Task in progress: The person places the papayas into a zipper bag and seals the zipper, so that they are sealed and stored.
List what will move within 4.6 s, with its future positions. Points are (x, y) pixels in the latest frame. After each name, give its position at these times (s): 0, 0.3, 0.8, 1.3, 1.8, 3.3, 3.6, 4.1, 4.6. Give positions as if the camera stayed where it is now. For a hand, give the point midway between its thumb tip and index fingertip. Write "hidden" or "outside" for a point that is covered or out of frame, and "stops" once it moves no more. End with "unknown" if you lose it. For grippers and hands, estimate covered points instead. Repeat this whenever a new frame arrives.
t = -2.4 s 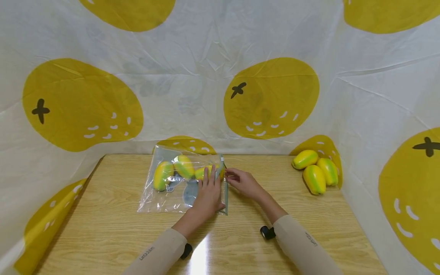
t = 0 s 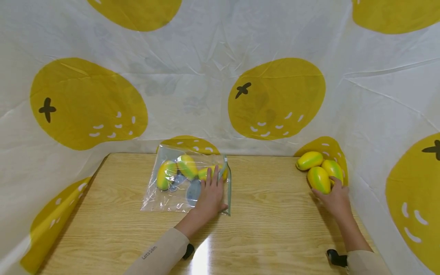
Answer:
yellow-green papaya: (319, 180) (318, 180) (319, 182) (315, 184) (318, 184) (250, 172) (242, 173) (238, 173) (235, 175)
right hand: (329, 184) (330, 185) (332, 187) (325, 184) (327, 183) (258, 173) (250, 174) (245, 174) (240, 175)

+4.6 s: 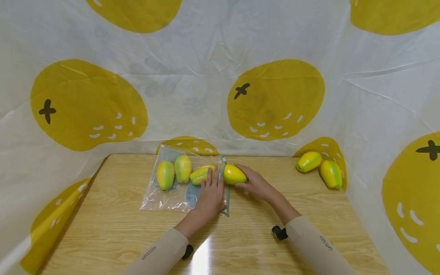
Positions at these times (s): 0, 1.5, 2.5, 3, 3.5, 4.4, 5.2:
yellow-green papaya: (234, 175) (225, 181) (213, 183) (206, 184) stops
right hand: (240, 175) (235, 179) (231, 182) (238, 182) (267, 177) (334, 170) (338, 172)

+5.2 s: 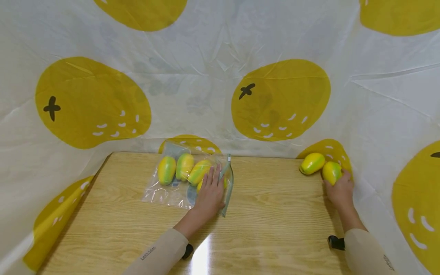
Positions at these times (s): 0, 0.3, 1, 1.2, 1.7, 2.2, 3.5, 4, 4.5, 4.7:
yellow-green papaya: (332, 173) (331, 174) (331, 173) (327, 171) (304, 167) (273, 170) (239, 182) (232, 188) (229, 190) (227, 190)
right hand: (342, 176) (341, 177) (342, 176) (338, 174) (313, 168) (280, 170) (247, 180) (239, 186) stops

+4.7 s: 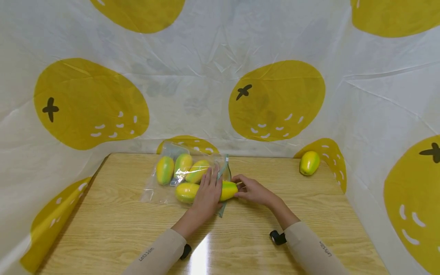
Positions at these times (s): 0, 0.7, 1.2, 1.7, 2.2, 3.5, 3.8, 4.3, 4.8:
yellow-green papaya: (225, 190) (219, 189) (207, 190) stops
right hand: (236, 189) (233, 188) (229, 189) (232, 189) (258, 180) (320, 161) stops

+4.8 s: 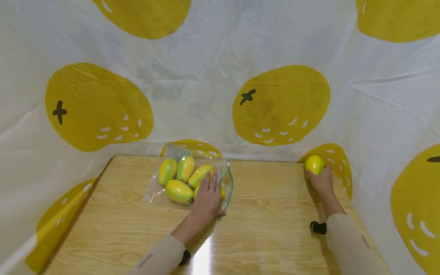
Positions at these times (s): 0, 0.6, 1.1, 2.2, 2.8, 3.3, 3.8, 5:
yellow-green papaya: (314, 167) (315, 174) (300, 180) (249, 188) (237, 192) (231, 193) (229, 193) (220, 189)
right hand: (324, 168) (324, 175) (309, 181) (255, 189) (244, 192) (237, 192) (235, 192) (231, 184)

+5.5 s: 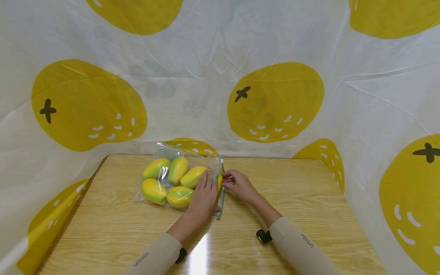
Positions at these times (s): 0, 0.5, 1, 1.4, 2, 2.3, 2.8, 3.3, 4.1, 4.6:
left hand: (223, 194) (224, 194) (223, 195) (223, 194) (223, 194) (223, 195) (223, 195) (223, 195) (227, 193) (215, 182)
right hand: (226, 181) (224, 183) (225, 183) (231, 180) (230, 164) (226, 163) stops

